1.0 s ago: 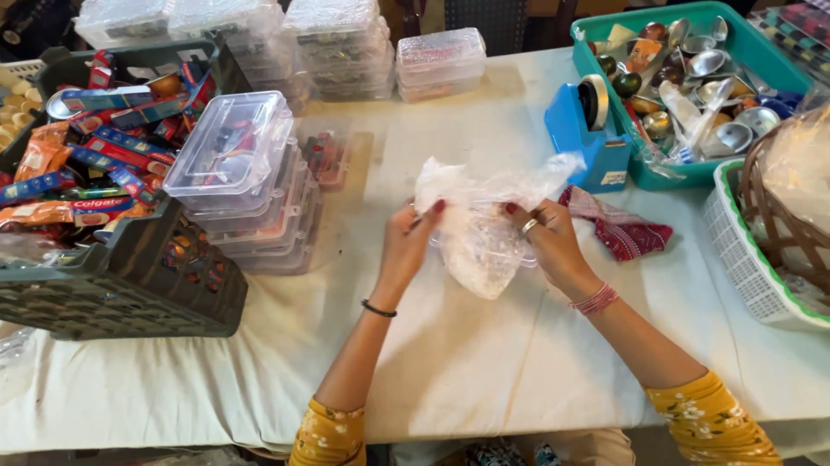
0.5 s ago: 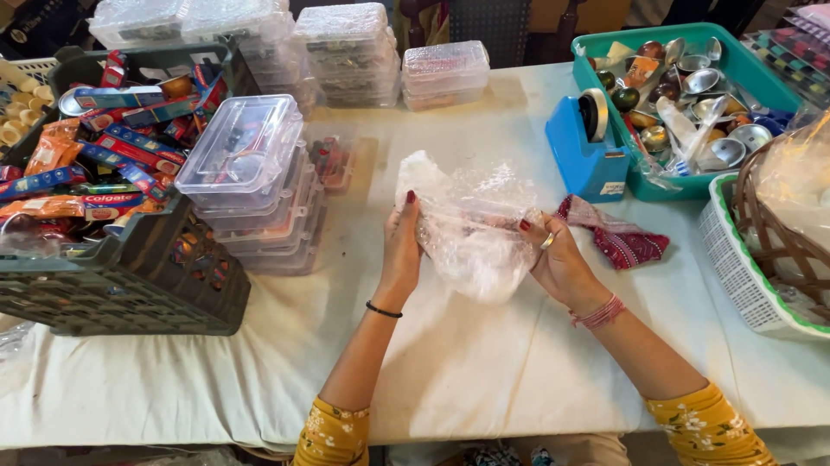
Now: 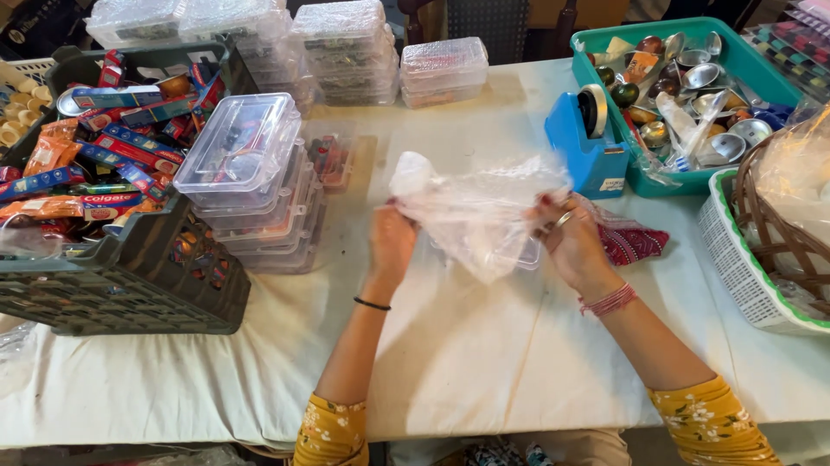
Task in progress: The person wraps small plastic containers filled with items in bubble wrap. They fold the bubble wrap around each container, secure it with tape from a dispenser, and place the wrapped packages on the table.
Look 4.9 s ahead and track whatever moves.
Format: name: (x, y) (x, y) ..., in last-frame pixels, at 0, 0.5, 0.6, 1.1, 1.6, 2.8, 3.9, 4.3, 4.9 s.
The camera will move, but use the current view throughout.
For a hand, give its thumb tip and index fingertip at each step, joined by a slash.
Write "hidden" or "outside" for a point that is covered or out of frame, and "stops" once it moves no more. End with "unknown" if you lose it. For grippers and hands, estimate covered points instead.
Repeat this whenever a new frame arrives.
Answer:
clear bubble wrap sheet: (477, 214) (475, 218) (468, 217) (498, 226) (489, 219) (493, 195) (477, 205) (475, 200) (494, 198)
left hand: (395, 203)/(417, 190) (381, 188)/(381, 189) (370, 188)/(382, 176) (439, 218)/(439, 185) (413, 200)/(417, 205) (384, 198)/(381, 216) (373, 199)/(376, 190) (349, 210)/(361, 191) (383, 197)/(392, 189)
right hand: (551, 202)/(546, 201) (556, 197)/(552, 198) (553, 204)/(541, 204) (574, 198)/(547, 194) (574, 190)/(545, 186) (589, 182)/(583, 174) (555, 224)/(551, 213) (564, 196)/(563, 197) (577, 203)/(571, 192)

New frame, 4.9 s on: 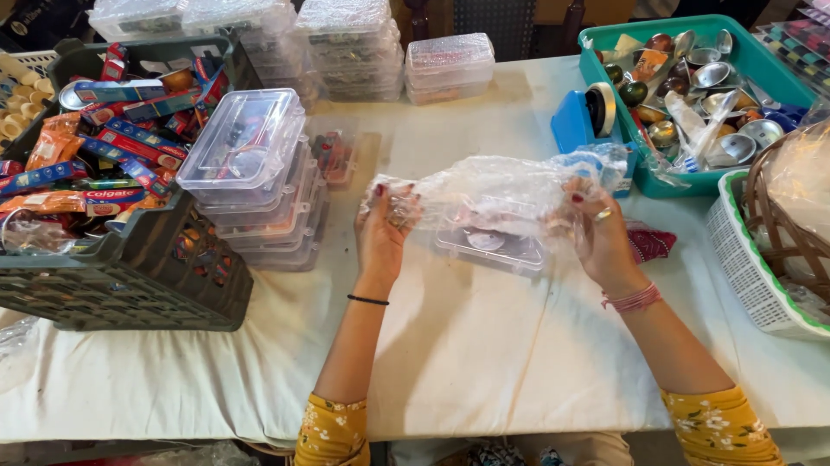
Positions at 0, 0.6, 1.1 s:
clear bubble wrap sheet: (495, 194) (480, 195) (501, 225)
left hand: (384, 193)/(393, 185) (346, 194)/(366, 189) (366, 194)/(407, 227)
right hand: (578, 200)/(573, 189) (564, 207)/(559, 184) (591, 184)/(575, 192)

